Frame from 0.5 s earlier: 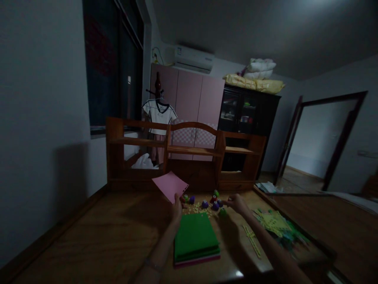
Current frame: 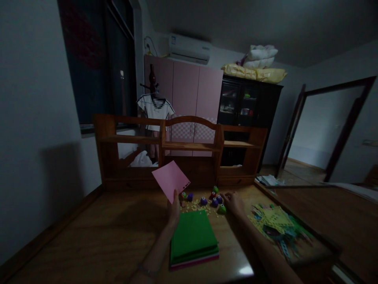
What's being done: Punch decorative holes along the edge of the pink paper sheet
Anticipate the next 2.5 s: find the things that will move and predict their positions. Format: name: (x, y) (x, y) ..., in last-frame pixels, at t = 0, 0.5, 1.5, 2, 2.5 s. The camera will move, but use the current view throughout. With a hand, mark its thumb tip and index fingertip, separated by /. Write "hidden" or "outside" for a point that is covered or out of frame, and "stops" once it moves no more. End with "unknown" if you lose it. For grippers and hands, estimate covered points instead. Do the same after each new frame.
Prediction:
purple craft punch: (204, 201) (204, 201) (192, 195) stops

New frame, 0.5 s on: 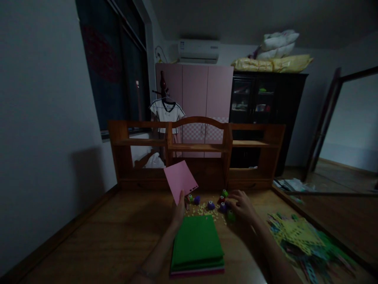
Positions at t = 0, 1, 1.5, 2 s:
purple craft punch: (211, 206) (197, 197) stops
right hand: (229, 202)/(227, 199) (200, 193)/(199, 193) (199, 198)/(197, 195) (197, 204)/(198, 197)

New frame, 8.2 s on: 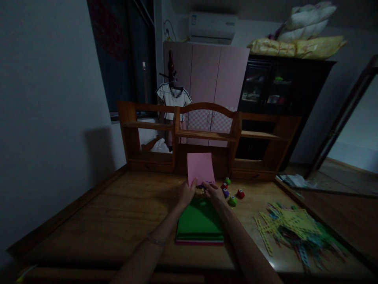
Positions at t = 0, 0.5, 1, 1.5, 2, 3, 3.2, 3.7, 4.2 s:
pink paper sheet: (200, 169) (195, 167) (190, 165) (185, 164) (199, 165) stops

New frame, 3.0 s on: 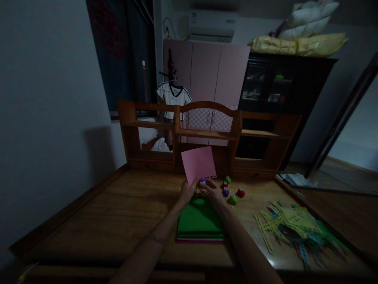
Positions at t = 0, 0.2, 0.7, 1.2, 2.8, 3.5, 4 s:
purple craft punch: (203, 181) (204, 183) (204, 181) (205, 182) (207, 183) (203, 183) (212, 180)
right hand: (203, 184)/(203, 181) (204, 183)/(203, 182) (204, 182)/(203, 182) (204, 183)/(203, 182) (206, 181)/(206, 186) (203, 184)/(201, 181) (219, 175)/(207, 181)

